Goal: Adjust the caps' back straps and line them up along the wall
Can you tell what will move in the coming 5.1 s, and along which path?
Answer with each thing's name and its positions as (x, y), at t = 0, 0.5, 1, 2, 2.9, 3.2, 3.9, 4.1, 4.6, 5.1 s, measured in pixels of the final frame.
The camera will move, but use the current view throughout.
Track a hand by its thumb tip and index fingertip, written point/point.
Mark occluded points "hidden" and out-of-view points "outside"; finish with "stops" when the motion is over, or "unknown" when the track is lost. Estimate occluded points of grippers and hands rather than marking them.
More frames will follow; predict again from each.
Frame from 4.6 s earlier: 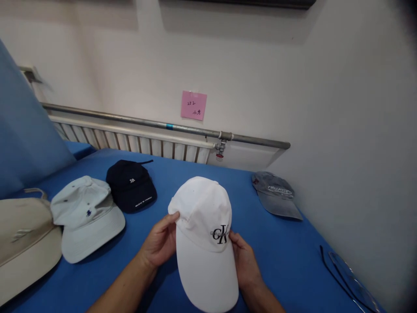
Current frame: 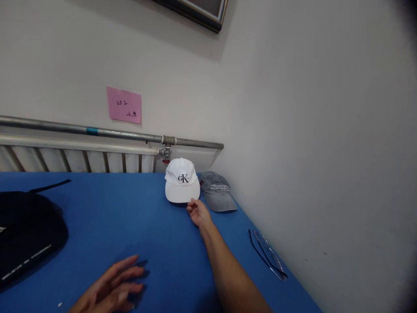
white CK cap: (182, 181) (185, 187) stops
dark navy cap: (27, 235) (27, 235) (27, 235) (27, 235) (17, 229) (34, 220) (137, 211) (149, 215) (166, 219) (120, 293)
right hand: (194, 194)/(191, 193) (199, 199)/(196, 199) (202, 202)/(199, 201) (162, 241)/(165, 236) (151, 250)/(151, 248) (151, 250)/(151, 247) (164, 237)/(163, 226) (173, 238)/(172, 223) (184, 244)/(187, 240) (147, 304)/(144, 306)

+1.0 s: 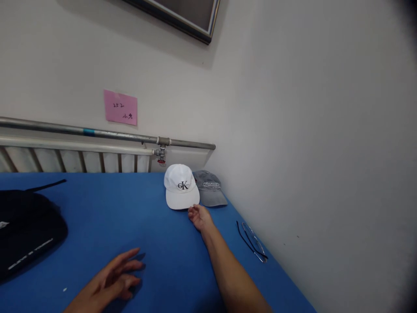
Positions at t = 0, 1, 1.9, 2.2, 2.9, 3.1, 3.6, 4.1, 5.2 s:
dark navy cap: (27, 231) (27, 231) (16, 226) (32, 217) (135, 207) (146, 210) (162, 213) (121, 278) (132, 289)
left hand: (129, 270)/(137, 252) (99, 247)/(100, 239) (19, 250)/(18, 257) (34, 244)/(30, 247) (105, 252)/(106, 257) (110, 261)/(113, 265) (107, 251)/(115, 236) (88, 244)/(92, 232) outside
right hand: (195, 197)/(192, 197) (159, 231)/(161, 228) (149, 238)/(148, 237) (149, 238)/(149, 237) (161, 226)/(159, 218) (169, 226)/(168, 214) (178, 230)/(181, 227) (148, 270)/(146, 275) (163, 254)/(148, 268)

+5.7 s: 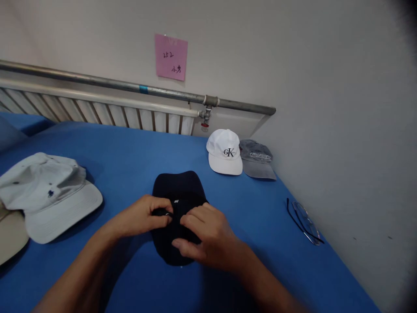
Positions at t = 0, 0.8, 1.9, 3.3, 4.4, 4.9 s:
left hand: (170, 219)/(171, 221) (161, 207)/(162, 212) (169, 215)/(173, 209) (170, 216)/(171, 211) (167, 225)/(171, 216) (166, 230)/(172, 216)
right hand: (174, 242)/(183, 234) (218, 207)/(216, 205) (194, 207)/(185, 210) (187, 220)/(186, 228) (183, 225)/(182, 233) (180, 224)/(180, 234)

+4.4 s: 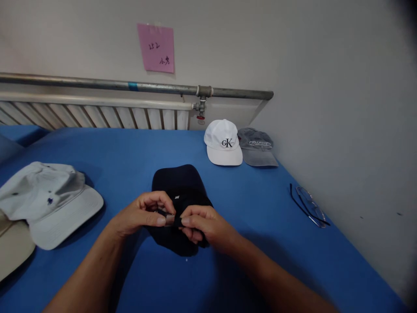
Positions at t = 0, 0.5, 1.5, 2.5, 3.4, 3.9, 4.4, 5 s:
left hand: (165, 222)/(169, 213) (165, 227)/(170, 213) (167, 225)/(164, 224) (171, 219)/(166, 228) (168, 225)/(174, 224) (167, 220)/(173, 219) (174, 210)/(176, 213) (176, 203)/(178, 218)
right hand: (183, 220)/(182, 228) (179, 220)/(180, 229) (181, 228)/(179, 228) (183, 228)/(182, 225) (200, 226)/(189, 212) (205, 216)/(197, 212) (205, 209)/(198, 208) (190, 225)/(184, 217)

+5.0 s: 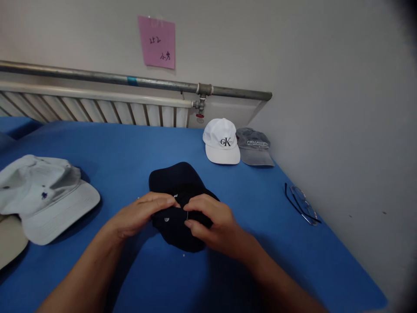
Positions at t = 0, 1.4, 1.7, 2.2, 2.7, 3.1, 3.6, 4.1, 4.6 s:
left hand: (175, 199)/(177, 214) (186, 221)/(181, 224) (186, 219)/(181, 225) (185, 220)/(179, 226) (169, 192)/(175, 204) (172, 210)/(179, 209) (181, 227)/(186, 223) (172, 217)/(183, 197) (177, 215)/(181, 201)
right hand: (189, 220)/(183, 212) (187, 220)/(185, 225) (186, 215)/(187, 226) (187, 215)/(190, 227) (195, 207)/(197, 216) (198, 206)/(198, 214) (197, 213)/(194, 223) (197, 210)/(194, 214) (183, 222)/(175, 209)

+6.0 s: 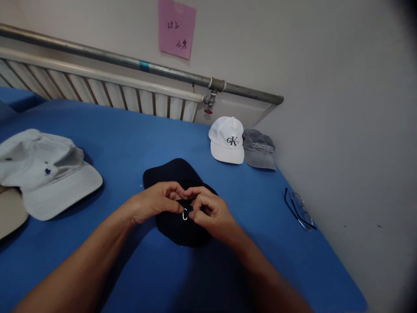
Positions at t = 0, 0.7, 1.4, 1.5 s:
right hand: (191, 213)/(198, 218) (189, 216)/(194, 222) (185, 216)/(190, 220) (187, 216)/(191, 219)

